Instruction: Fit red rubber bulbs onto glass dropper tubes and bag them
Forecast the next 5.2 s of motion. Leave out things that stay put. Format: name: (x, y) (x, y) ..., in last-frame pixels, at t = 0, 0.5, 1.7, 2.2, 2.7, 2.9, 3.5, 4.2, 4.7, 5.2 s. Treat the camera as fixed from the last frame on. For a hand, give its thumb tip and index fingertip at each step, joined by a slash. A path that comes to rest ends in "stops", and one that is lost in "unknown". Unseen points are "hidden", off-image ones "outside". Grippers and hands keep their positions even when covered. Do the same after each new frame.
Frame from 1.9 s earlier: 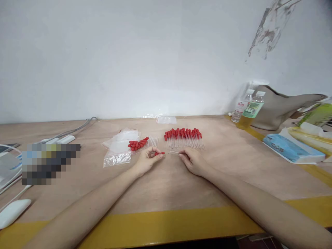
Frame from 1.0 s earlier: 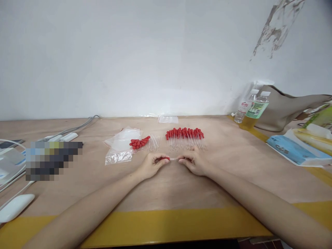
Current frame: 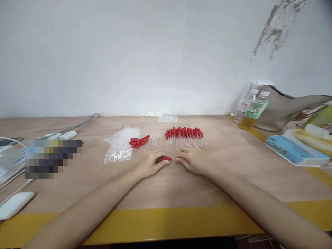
red rubber bulb: (166, 158) (195, 129) hidden hidden hidden hidden hidden hidden hidden hidden
glass dropper tube: (176, 159) (200, 137) hidden hidden hidden hidden hidden hidden hidden hidden
red rubber bulb: hidden hidden hidden (147, 133) (152, 143) (152, 143) (150, 141) (164, 151) (166, 157) (165, 159)
glass dropper tube: hidden hidden hidden (177, 145) (177, 157) (176, 156) (178, 153) (177, 151) (177, 158) (176, 159)
left hand: (168, 162)/(170, 157) (165, 161)/(166, 157) (143, 136)/(144, 135) (151, 134)/(150, 134) (153, 144)/(154, 144) (153, 143)/(154, 145) (149, 141)/(153, 140) (166, 153)/(166, 149) (169, 158)/(171, 160) (170, 161)/(171, 162)
right hand: (177, 159)/(179, 161) (197, 133)/(197, 133) (156, 143)/(158, 142) (178, 147)/(179, 148) (183, 158)/(187, 159) (183, 158)/(184, 158) (182, 153)/(181, 154) (181, 154)/(176, 151) (179, 158)/(176, 159) (178, 158)/(175, 159)

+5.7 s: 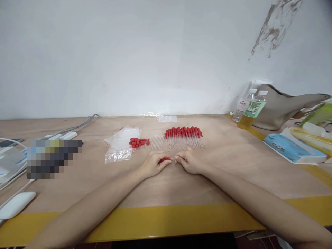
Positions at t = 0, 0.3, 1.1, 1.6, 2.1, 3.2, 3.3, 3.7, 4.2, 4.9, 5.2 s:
red rubber bulb: (165, 159) (165, 158) (171, 128) hidden hidden hidden hidden hidden hidden hidden hidden
red rubber bulb: hidden hidden hidden hidden (155, 142) (164, 154) (165, 155) (164, 156) (163, 156) (177, 128) (176, 129)
glass dropper tube: hidden hidden hidden hidden (173, 136) (175, 155) (175, 156) (175, 157) (174, 156) hidden hidden
left hand: (171, 160)/(171, 161) (169, 160)/(170, 156) (148, 143)/(150, 142) (148, 141)/(149, 141) (152, 145)/(156, 143) (166, 155)/(168, 156) (167, 156)/(169, 157) (169, 157)/(169, 157) (168, 158)/(169, 156) (167, 158)/(168, 155) (166, 157)/(167, 154)
right hand: (177, 157)/(177, 164) (176, 157)/(177, 161) (171, 133)/(171, 132) (162, 141)/(164, 138) (173, 136)/(173, 137) (177, 157)/(174, 157) (178, 156)/(174, 157) (176, 156)/(173, 159) (174, 157)/(174, 161) (178, 132)/(177, 133) (173, 132)/(175, 133)

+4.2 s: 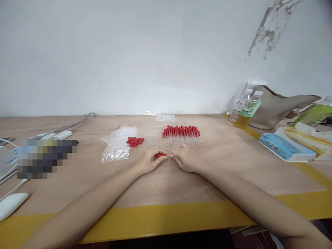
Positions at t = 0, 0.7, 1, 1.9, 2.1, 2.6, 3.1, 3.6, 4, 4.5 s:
red rubber bulb: (161, 155) (175, 127) (174, 128) hidden hidden hidden hidden hidden hidden hidden
red rubber bulb: hidden hidden hidden (144, 137) (142, 138) (164, 150) (163, 150) (165, 158) (166, 159) (162, 160)
glass dropper tube: hidden hidden hidden (168, 136) (176, 143) (177, 147) (175, 151) (175, 156) (175, 156) (174, 159)
left hand: (166, 157)/(167, 156) (165, 157)/(166, 154) (164, 157)/(165, 153) (146, 136)/(148, 136) (144, 137)/(145, 138) (166, 153)/(166, 151) (166, 153)/(167, 149) (167, 159)/(169, 160) (168, 160)/(170, 161) (169, 162)/(168, 162)
right hand: (172, 156)/(172, 160) (176, 131)/(175, 132) (171, 132)/(173, 133) (170, 140)/(171, 141) (180, 147)/(181, 149) (181, 149)/(178, 150) (179, 152)/(176, 154) (178, 155)/(175, 158) (177, 155)/(175, 156) (176, 157)/(178, 162)

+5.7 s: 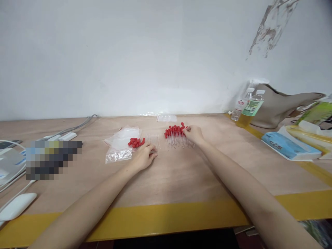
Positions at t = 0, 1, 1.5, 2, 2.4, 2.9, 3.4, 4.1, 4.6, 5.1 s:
red rubber bulb: hidden (143, 141) (153, 144) (160, 147) (161, 148) (165, 158) (163, 158) (163, 159) (170, 134) hidden
glass dropper tube: hidden hidden (176, 138) (173, 150) (172, 152) (175, 157) (174, 158) (173, 159) (177, 145) hidden
left hand: (156, 154)/(156, 153) (148, 147)/(146, 147) (154, 144)/(155, 145) (162, 149)/(164, 150) (163, 150)/(164, 151) (168, 158)/(168, 159) (168, 160)/(168, 160) (168, 160)/(169, 160) (142, 137)/(140, 131) (147, 141)/(147, 137)
right hand: (185, 130)/(186, 134) (159, 141)/(161, 140) (178, 140)/(176, 139) (176, 152)/(172, 151) (175, 154)/(171, 153) (178, 157)/(175, 158) (178, 157)/(176, 159) (173, 156)/(175, 164) (175, 140)/(178, 147) (163, 138)/(164, 137)

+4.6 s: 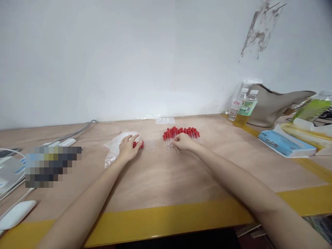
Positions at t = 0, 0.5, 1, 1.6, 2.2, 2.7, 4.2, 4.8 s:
red rubber bulb: hidden hidden hidden hidden hidden (156, 146) (164, 160) (164, 160)
glass dropper tube: hidden hidden hidden (166, 142) (182, 146) (179, 147) (175, 159) (174, 159)
stack of clear plastic bags: (117, 147) (121, 146) (126, 147) (124, 146) stops
left hand: (141, 141)/(138, 135) (146, 145)/(146, 140) (150, 145)/(148, 139) (148, 144)/(148, 143) (144, 141)/(145, 144) (155, 147)/(158, 145) (168, 161)/(170, 162) (169, 161)/(170, 162)
right hand: (173, 142)/(176, 149) (162, 140)/(162, 139) (161, 142)/(163, 141) (165, 141)/(168, 147) (185, 150)/(187, 154) (183, 151)/(179, 148) (178, 158)/(175, 159) (174, 158)/(176, 165)

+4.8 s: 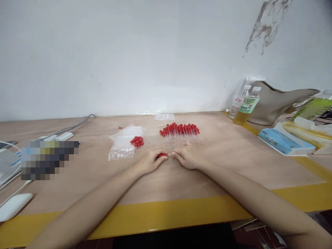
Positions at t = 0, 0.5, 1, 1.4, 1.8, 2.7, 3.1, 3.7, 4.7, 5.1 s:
red rubber bulb: (162, 155) (161, 133) (156, 133) stops
glass dropper tube: (173, 155) (168, 140) hidden hidden hidden hidden hidden hidden hidden hidden
red rubber bulb: hidden hidden hidden (139, 139) (139, 136) (162, 147) (162, 146) (162, 151) (164, 153) (158, 152)
glass dropper tube: hidden hidden hidden hidden (163, 131) (172, 147) (172, 148) (172, 152) (171, 153) (169, 153)
left hand: (167, 157)/(168, 157) (142, 141)/(141, 138) (142, 141)/(141, 140) (140, 139)/(140, 141) (137, 138)/(139, 136) (162, 148)/(165, 146) (164, 148)/(165, 147) (164, 153)/(167, 153) (164, 156)/(166, 153) (163, 157)/(163, 148)
right hand: (173, 154)/(174, 160) (168, 136)/(170, 135) (159, 136)/(160, 136) (156, 140)/(158, 138) (164, 134)/(165, 137) (174, 150)/(171, 149) (174, 151)/(172, 151) (175, 152)/(171, 152) (171, 153)/(170, 155) (171, 153)/(170, 153)

